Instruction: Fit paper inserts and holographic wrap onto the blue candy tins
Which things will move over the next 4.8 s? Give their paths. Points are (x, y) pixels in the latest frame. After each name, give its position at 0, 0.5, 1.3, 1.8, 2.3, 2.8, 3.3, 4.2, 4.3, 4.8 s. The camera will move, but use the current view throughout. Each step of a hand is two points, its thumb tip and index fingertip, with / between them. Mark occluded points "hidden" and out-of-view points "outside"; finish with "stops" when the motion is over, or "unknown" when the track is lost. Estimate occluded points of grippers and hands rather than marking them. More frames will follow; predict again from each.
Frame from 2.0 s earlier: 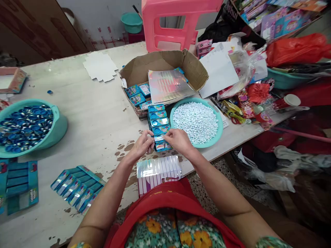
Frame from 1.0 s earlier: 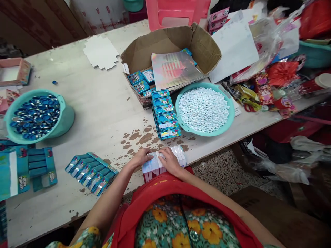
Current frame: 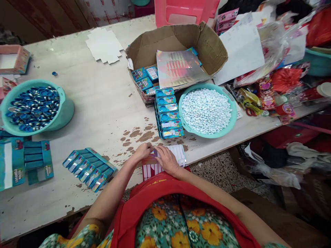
holographic sticker strip: (154, 152) (153, 151) (163, 150) (165, 116) (169, 116) stops
left hand: (152, 149)/(153, 152) (152, 149)/(153, 152) (160, 150)/(162, 150) (160, 116)/(159, 116) (154, 135)/(151, 137) (149, 156)/(148, 154) (148, 150)/(147, 155) stops
right hand: (157, 158)/(155, 148) (156, 157)/(154, 147) (166, 149)/(168, 152) (171, 114)/(173, 115) (185, 128)/(190, 124) (158, 157)/(160, 150) (153, 158)/(149, 149) (154, 157)/(151, 149) (153, 157)/(150, 148) (155, 158)/(149, 150)

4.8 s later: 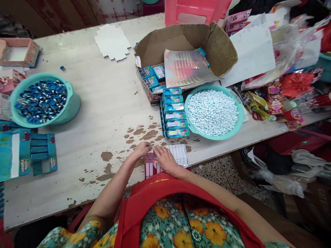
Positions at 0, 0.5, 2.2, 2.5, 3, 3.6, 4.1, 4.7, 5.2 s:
holographic sticker strip: hidden (151, 156) (161, 151) (148, 147) (148, 149) (149, 148) (149, 147) (148, 147) (151, 154)
left hand: (151, 148)/(151, 151) (150, 145)/(151, 148) (151, 150)/(149, 148) (150, 150)/(148, 148) (150, 149)/(149, 147) (148, 149)/(149, 149) (146, 148)/(145, 150) (147, 148)/(146, 152) (146, 142)/(148, 140)
right hand: (158, 157)/(153, 148) (157, 157)/(158, 159) (162, 153)/(160, 151) (154, 151)/(150, 146) (153, 150)/(150, 147) (151, 149)/(152, 150) (152, 149)/(152, 150) (153, 154)/(148, 148) (156, 152)/(157, 154)

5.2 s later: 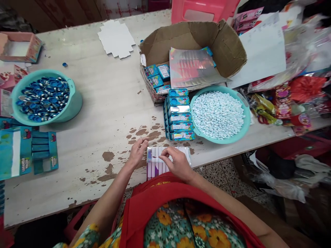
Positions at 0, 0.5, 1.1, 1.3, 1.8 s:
holographic sticker strip: (156, 158) (176, 107) (180, 109) stops
left hand: (150, 145)/(152, 142) (170, 106)/(170, 102) (161, 117)/(158, 117) (152, 144)/(148, 144) (150, 151)/(149, 151)
right hand: (160, 156)/(162, 158) (182, 105)/(183, 107) (194, 102)/(199, 97) (187, 144)/(190, 139) (154, 153)/(150, 148)

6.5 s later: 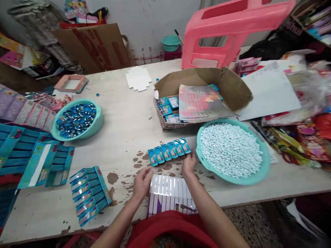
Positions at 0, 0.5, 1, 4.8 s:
holographic sticker sheet: (171, 195) (171, 195) (177, 198) hidden
left hand: (152, 168)/(151, 163) (162, 160)/(161, 154) (161, 184)/(160, 178) unknown
right hand: (189, 152)/(191, 147) (183, 143)/(173, 142) (195, 199)/(200, 199) outside

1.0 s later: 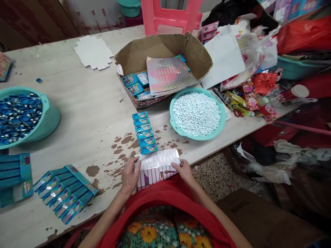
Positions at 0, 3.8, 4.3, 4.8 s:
stack of blue candy tins: hidden hidden outside (131, 140)
stack of blue candy tins: hidden hidden outside (105, 150)

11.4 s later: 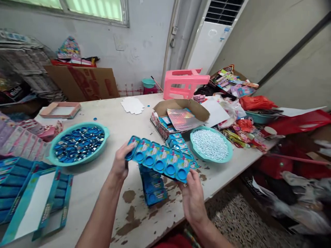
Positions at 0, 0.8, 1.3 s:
stack of blue candy tins: (159, 160) (236, 199) (210, 179)
left hand: (133, 143)/(135, 140) (220, 173)/(216, 169) (207, 160)/(197, 155)
right hand: (195, 174)/(193, 166) (253, 212)/(243, 209) (223, 188)/(214, 187)

